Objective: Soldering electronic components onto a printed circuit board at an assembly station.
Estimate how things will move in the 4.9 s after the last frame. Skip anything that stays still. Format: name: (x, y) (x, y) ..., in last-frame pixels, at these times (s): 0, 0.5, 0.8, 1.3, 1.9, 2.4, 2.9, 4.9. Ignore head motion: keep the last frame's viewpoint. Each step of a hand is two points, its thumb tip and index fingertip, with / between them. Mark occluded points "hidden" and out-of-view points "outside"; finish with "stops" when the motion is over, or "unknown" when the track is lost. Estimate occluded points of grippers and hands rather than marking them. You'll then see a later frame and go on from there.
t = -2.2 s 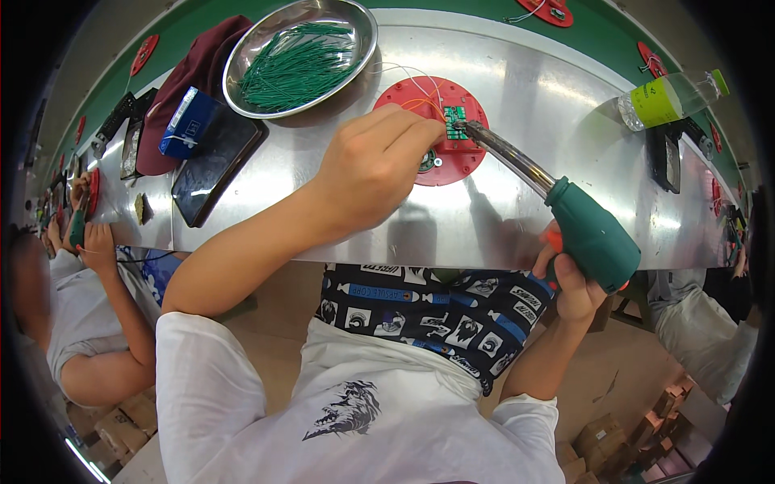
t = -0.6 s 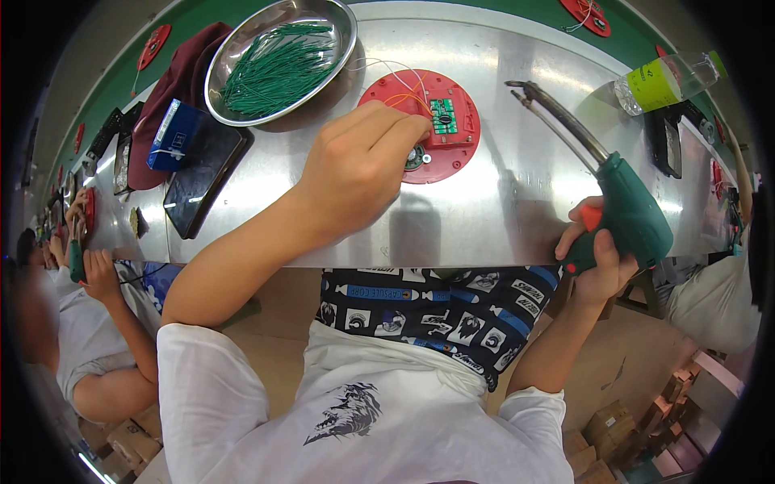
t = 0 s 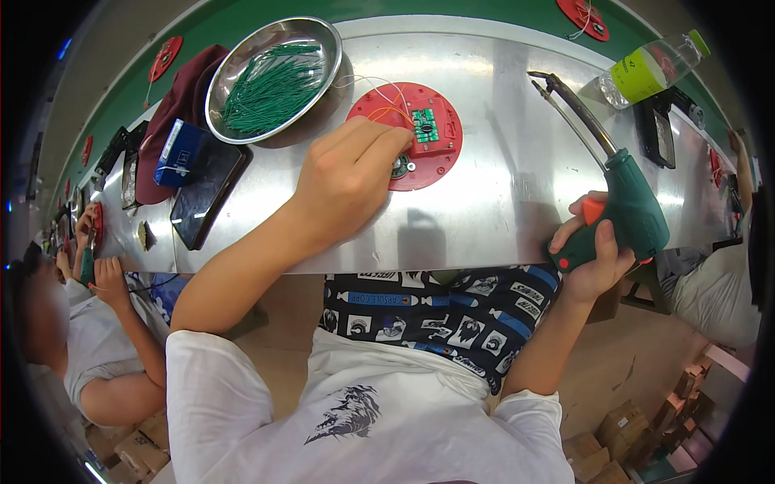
green soldering gun: (632, 206) (635, 186) (643, 175) (640, 247) (652, 289) (655, 286) (665, 252) (638, 194)
red disc with circuit board: (406, 136) (406, 136) (406, 136) (396, 137) outside stops
red disc with circuit board: (584, 17) (584, 17) (584, 17) (584, 17) (584, 17) (573, 27) (452, 71) (434, 157)
left hand: (389, 154)/(404, 139) (424, 165)/(415, 151) (417, 161)/(411, 145) (409, 164)/(408, 115) (604, 24)/(592, 12) (597, 17)/(585, 11) (479, 26)/(476, 24) (292, 72)/(290, 69)
right hand: (609, 219)/(601, 188) (624, 210)/(604, 192) (624, 204)/(606, 189) (619, 246)/(608, 221) (643, 288)/(637, 252) (648, 281)/(636, 250) (652, 245)/(643, 220) (622, 199)/(604, 179)

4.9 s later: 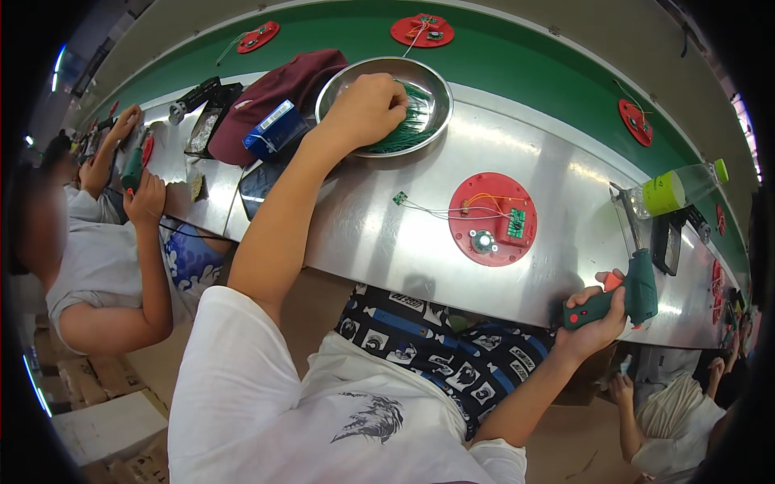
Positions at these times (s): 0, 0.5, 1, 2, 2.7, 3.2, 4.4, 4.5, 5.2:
green soldering gun: (638, 287) (628, 299) (585, 335) (604, 331) (582, 337) (585, 330) (637, 291) (638, 294) (639, 329)
red disc with circuit board: (493, 219) (493, 219) (493, 219) (493, 219) (493, 219) (493, 219) (493, 219) (503, 220) (623, 107)
left hand: (399, 105)/(398, 102) (453, 142)/(463, 134) (482, 227)/(488, 223) (483, 228)/(488, 223) (489, 224)/(499, 217) (488, 226)/(497, 221) (490, 224)/(493, 218) (492, 224)/(500, 208) (583, 96)/(585, 72)
right hand: (625, 289)/(614, 271) (605, 307)/(604, 278) (557, 349)/(568, 314) (578, 343)/(589, 308) (553, 349)/(566, 312) (558, 345)/(562, 316) (624, 295)/(610, 278) (625, 297)/(612, 280) (628, 320)/(626, 301)

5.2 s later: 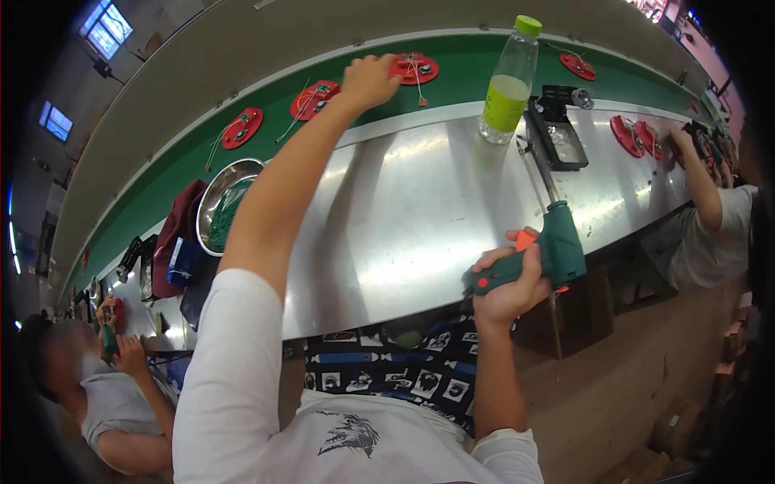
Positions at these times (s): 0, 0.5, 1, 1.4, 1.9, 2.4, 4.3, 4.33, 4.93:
green soldering gun: (559, 246) (554, 243) (553, 233) (555, 233) (556, 233) (552, 231) (458, 253) (457, 251) (446, 242)
red disc with circuit board: (413, 68) (419, 76) (367, 212) (353, 226) stops
red disc with circuit board: (242, 127) (242, 127) (242, 127) (291, 105) (401, 146) (401, 152) stops
left hand: (399, 80)/(391, 59) (406, 63)/(401, 65) (348, 196)/(329, 202) (280, 105)/(272, 102) (395, 120)/(393, 119) (348, 219)/(347, 206) (326, 222)/(324, 215) stops
right hand: (535, 246)/(525, 229) (534, 242)/(516, 231) (533, 235)/(515, 228) (528, 231)/(513, 225) (534, 233)/(517, 225) (533, 235)/(514, 225) (439, 279)/(435, 252) (436, 279)/(431, 254) (430, 276)/(425, 243)

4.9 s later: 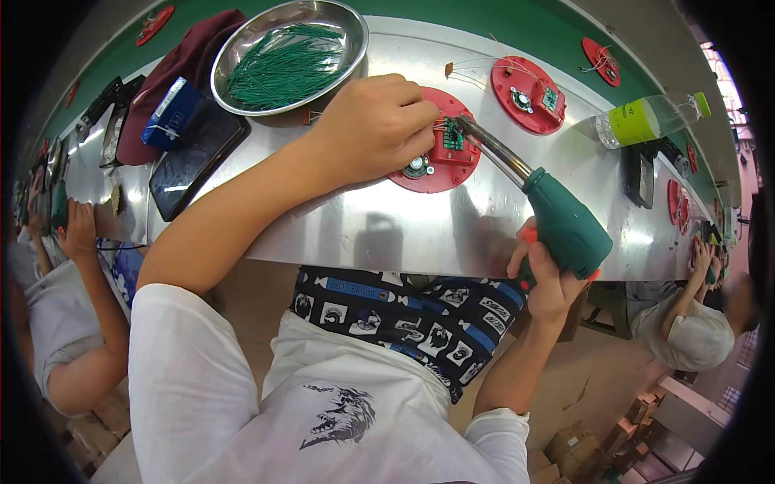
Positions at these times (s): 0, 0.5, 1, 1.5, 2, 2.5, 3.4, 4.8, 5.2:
green soldering gun: (566, 223) (574, 216) (579, 221) (596, 224) (599, 223) (599, 225) (566, 244) (593, 231) (599, 227)
left hand: (422, 128)/(425, 118) (420, 127)/(424, 116) (421, 125)/(424, 116) (429, 122)/(420, 116) (296, 54)/(293, 48) (293, 24)/(295, 22) (411, 148)/(410, 136) (419, 146)/(408, 141) (421, 159)/(418, 148)
right hand: (532, 246)/(538, 209) (540, 239)/(542, 209) (552, 242)/(545, 212) (573, 241)/(560, 218) (576, 238)/(563, 215) (576, 239)/(564, 215) (532, 265)/(540, 230) (569, 250)/(568, 209) (579, 242)/(569, 224)

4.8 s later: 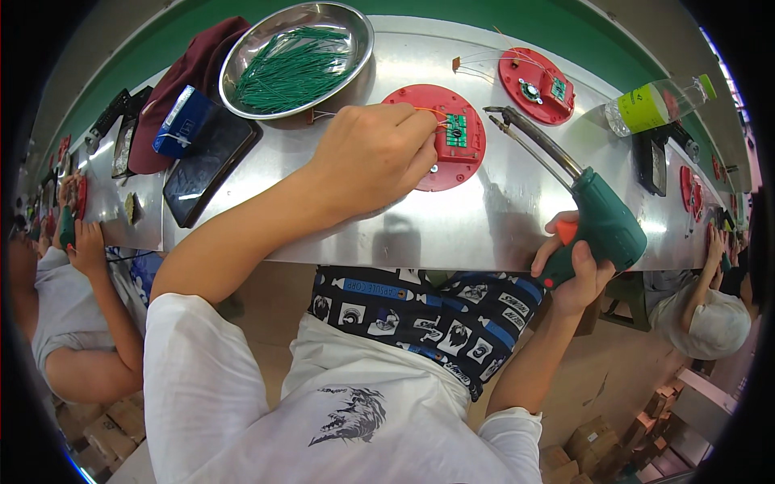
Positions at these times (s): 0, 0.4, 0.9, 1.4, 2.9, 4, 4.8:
green soldering gun: (607, 220) (613, 216) (611, 214) (588, 247) (630, 213) (631, 216) (639, 231)
red disc with circuit board: (432, 137) (432, 137) (432, 137) (432, 137) (432, 137) (432, 137) (513, 133)
left hand: (428, 143)/(417, 139) (431, 156)/(427, 145) (412, 122)/(412, 104) (426, 146)/(434, 133) (421, 150)/(426, 141) (419, 83)/(415, 77) (445, 143)/(433, 113)
right hand: (584, 241)/(580, 199) (593, 233)/(582, 215) (586, 233)/(580, 209) (560, 271)/(566, 217) (620, 225)/(595, 198) (619, 223)/(599, 200) (630, 235)/(609, 209)

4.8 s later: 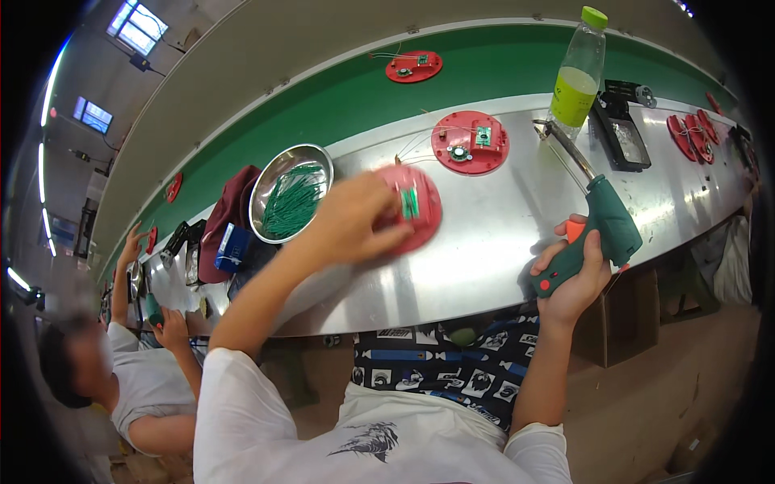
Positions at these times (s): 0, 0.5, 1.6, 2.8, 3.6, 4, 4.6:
green soldering gun: (610, 223) (616, 229) (618, 222) (617, 218) (577, 233) (549, 293) (536, 279)
red disc with circuit board: (401, 209) (331, 83) stops
left hand: (403, 225)/(385, 208) (397, 56)/(387, 47) (298, 174)/(303, 162) (306, 179)/(305, 176) (344, 209)/(348, 200) (405, 240)/(406, 231) (405, 240)/(407, 232)
right hand: (599, 231)/(573, 217) (601, 237)/(580, 221) (609, 232)/(579, 219) (609, 228)/(579, 217) (560, 257)/(549, 224) (525, 318)/(526, 285) (514, 307)/(511, 287)

